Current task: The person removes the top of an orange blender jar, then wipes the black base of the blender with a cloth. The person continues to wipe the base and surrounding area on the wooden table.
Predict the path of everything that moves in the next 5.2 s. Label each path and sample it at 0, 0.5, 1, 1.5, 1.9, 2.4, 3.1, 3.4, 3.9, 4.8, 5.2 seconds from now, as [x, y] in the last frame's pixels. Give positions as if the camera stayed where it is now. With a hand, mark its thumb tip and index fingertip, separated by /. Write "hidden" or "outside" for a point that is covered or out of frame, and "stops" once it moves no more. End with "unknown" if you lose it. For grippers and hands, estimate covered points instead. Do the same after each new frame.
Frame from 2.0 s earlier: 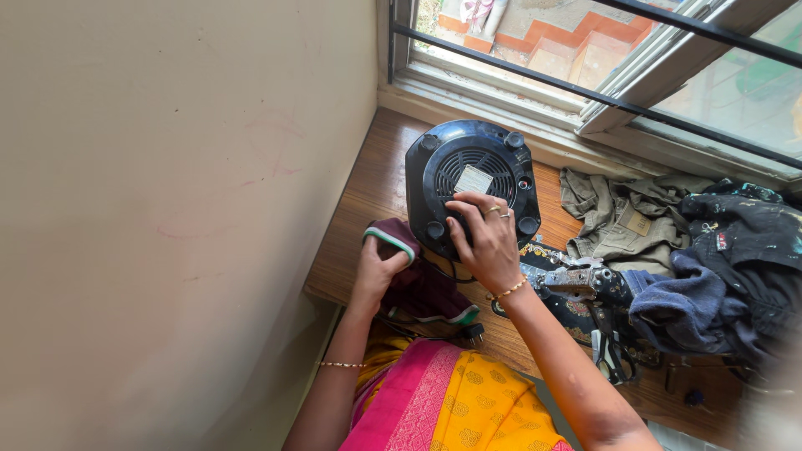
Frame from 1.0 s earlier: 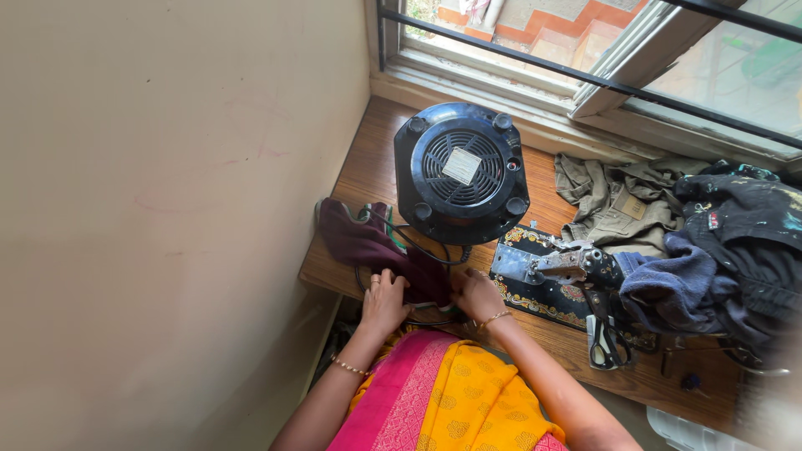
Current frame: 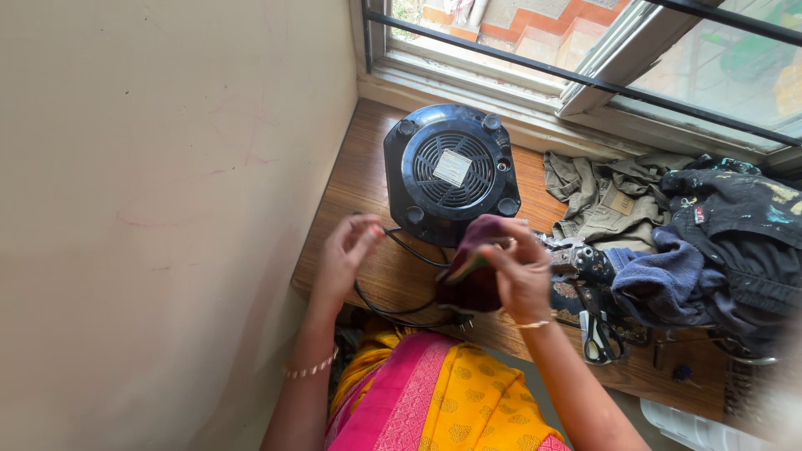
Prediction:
maroon cloth with green trim: [476, 266] [443, 224] [458, 242] [440, 262] [454, 216] [451, 212] [456, 210] [448, 220] [461, 262] [497, 246] [499, 242]
black blender base: [451, 174] [450, 172] [444, 168] [446, 176] [446, 170] [444, 174] [446, 173] [442, 171] [445, 173] [452, 162] [450, 157]
left hand: [376, 227]/[379, 220] [401, 178]/[391, 169] [397, 177]/[396, 168] [404, 182]/[387, 174] [424, 191]/[395, 165] [421, 192]/[387, 165] [422, 192]/[378, 167] [416, 189]/[369, 156] [417, 187]/[371, 156] [474, 215]/[468, 178] [488, 228]/[482, 184]
right hand: [484, 252]/[494, 225] [423, 244]/[423, 223] [404, 253]/[383, 221] [463, 244]/[448, 223] [427, 251]/[419, 223] [420, 246]/[437, 207] [412, 256]/[445, 207] [421, 259]/[421, 224] [492, 248]/[483, 221] [542, 208]/[555, 195] [522, 220]/[524, 197]

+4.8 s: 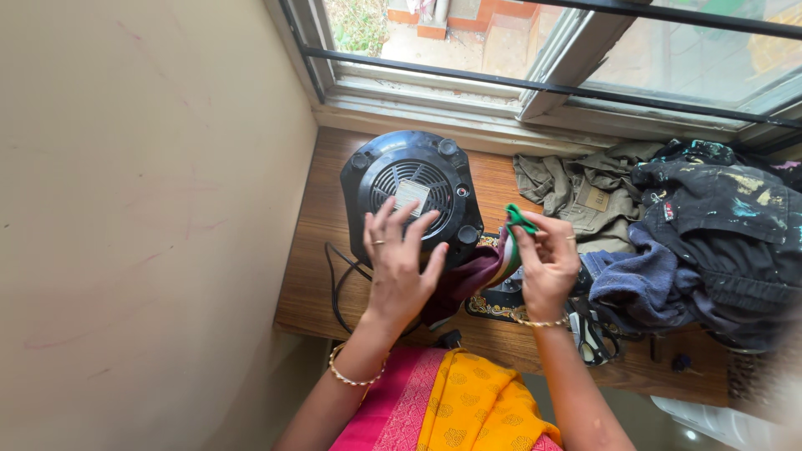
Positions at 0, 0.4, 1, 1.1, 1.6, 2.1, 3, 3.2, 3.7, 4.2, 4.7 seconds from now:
maroon cloth with green trim: [474, 273] [474, 270] [478, 268] [477, 272] [491, 286] [499, 275] [481, 283] [485, 269] [491, 260] [463, 272] [469, 266]
left hand: [444, 247]/[432, 213] [462, 257]/[449, 215] [461, 256]/[450, 212] [461, 256]/[450, 212] [461, 259]/[456, 220] [485, 289]/[480, 281] [478, 281]/[472, 278] [483, 281]/[482, 278] [443, 250]/[442, 230] [402, 234]/[338, 190] [401, 238]/[341, 193]
right hand: [514, 229]/[525, 214] [495, 244]/[494, 222] [488, 246]/[478, 222] [488, 252]/[479, 229] [528, 243]/[512, 228] [521, 261]/[511, 257] [509, 279]/[508, 268] [485, 300]/[496, 286] [520, 228]/[527, 215] [480, 243]/[483, 232] [474, 209]/[479, 203]

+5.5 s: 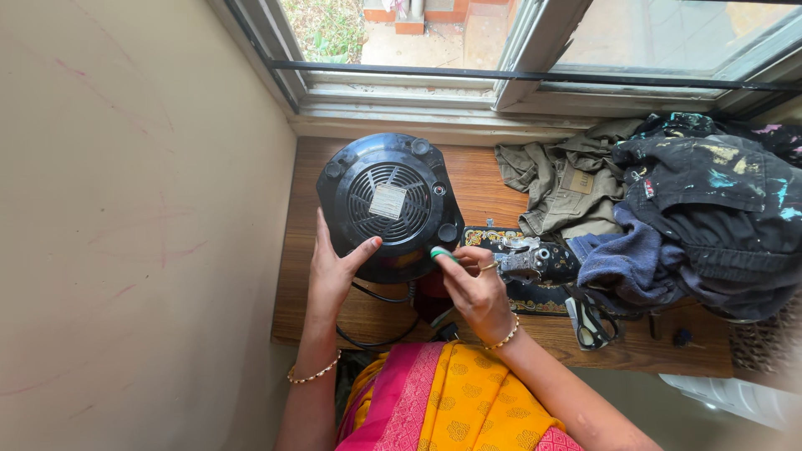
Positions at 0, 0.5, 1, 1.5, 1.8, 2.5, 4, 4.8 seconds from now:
maroon cloth with green trim: [434, 286] [435, 286] [428, 290] [447, 255] [445, 260] [440, 257] [450, 270] [449, 271]
right hand: [446, 273]/[438, 255] [455, 263]/[450, 245] [440, 285]/[424, 260] [433, 283]/[435, 220] [420, 304]/[426, 245] [411, 300]/[397, 247] [474, 221]/[459, 208] [455, 204]/[462, 188]

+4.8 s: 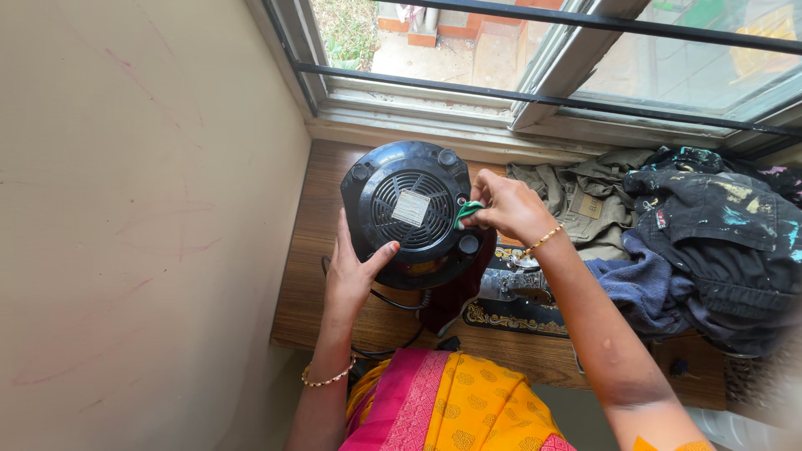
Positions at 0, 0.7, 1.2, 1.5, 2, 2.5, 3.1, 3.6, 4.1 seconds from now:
right hand: [472, 217]/[480, 201] [448, 227]/[476, 207] [447, 204]/[458, 195] [466, 221]/[467, 211] [485, 249]/[488, 236] [476, 209]/[482, 200] [479, 258]/[485, 246] [478, 195]/[482, 188] [455, 196]/[459, 185]

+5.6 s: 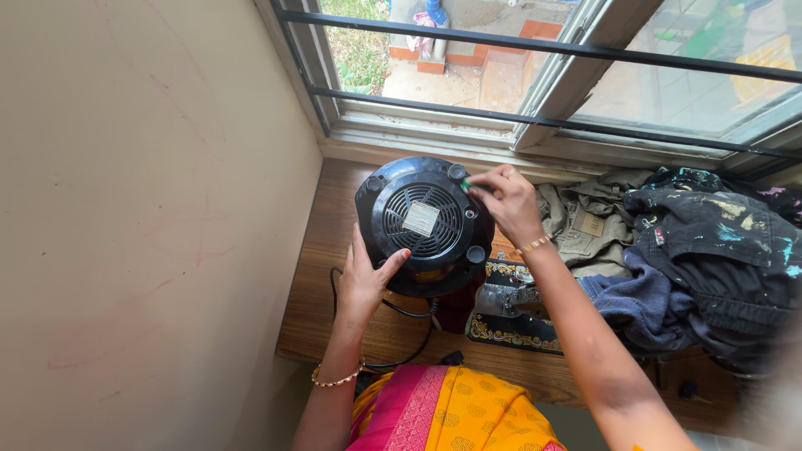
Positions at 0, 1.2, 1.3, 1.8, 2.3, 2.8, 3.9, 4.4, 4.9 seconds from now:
maroon cloth with green trim: [459, 303] [460, 300] [459, 302] [462, 306] [465, 308] [444, 291] [464, 291] [432, 319] [507, 269]
left hand: [409, 252]/[352, 222] [407, 251]/[356, 219] [408, 251]/[357, 218] [408, 252]/[357, 219] [412, 254]/[364, 218] [405, 249]/[359, 222] [398, 250]/[358, 223] [392, 249]/[358, 225] [394, 240]/[355, 218]
right hand: [471, 194]/[471, 182] [493, 249]/[491, 234] [493, 259]/[491, 243] [481, 204]/[479, 192] [494, 279]/[496, 262] [438, 301]/[435, 285] [411, 290]/[403, 275] [441, 328]/[429, 319] [574, 200]/[575, 212]

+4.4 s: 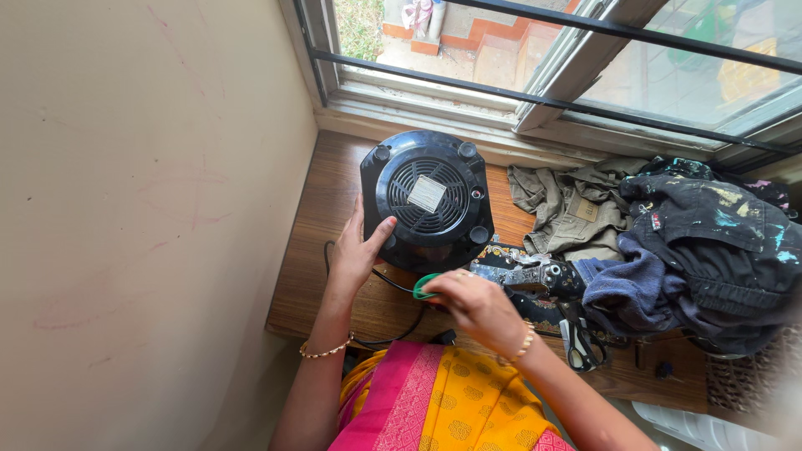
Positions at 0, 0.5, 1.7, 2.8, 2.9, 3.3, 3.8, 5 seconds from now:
maroon cloth with green trim: [431, 291] [507, 246] [457, 138] [456, 132] [463, 140] [414, 136] [418, 125] [415, 129]
left hand: [392, 221]/[357, 197] [395, 212]/[354, 189] [397, 158]/[378, 145] [406, 166]/[380, 154] stops
right hand: [439, 300]/[428, 290] [578, 178]/[577, 191] [458, 140]/[449, 134] [468, 143]/[462, 139] [470, 146]/[463, 142] [407, 134]/[401, 135] [430, 131]/[423, 130] [418, 129]/[410, 132]

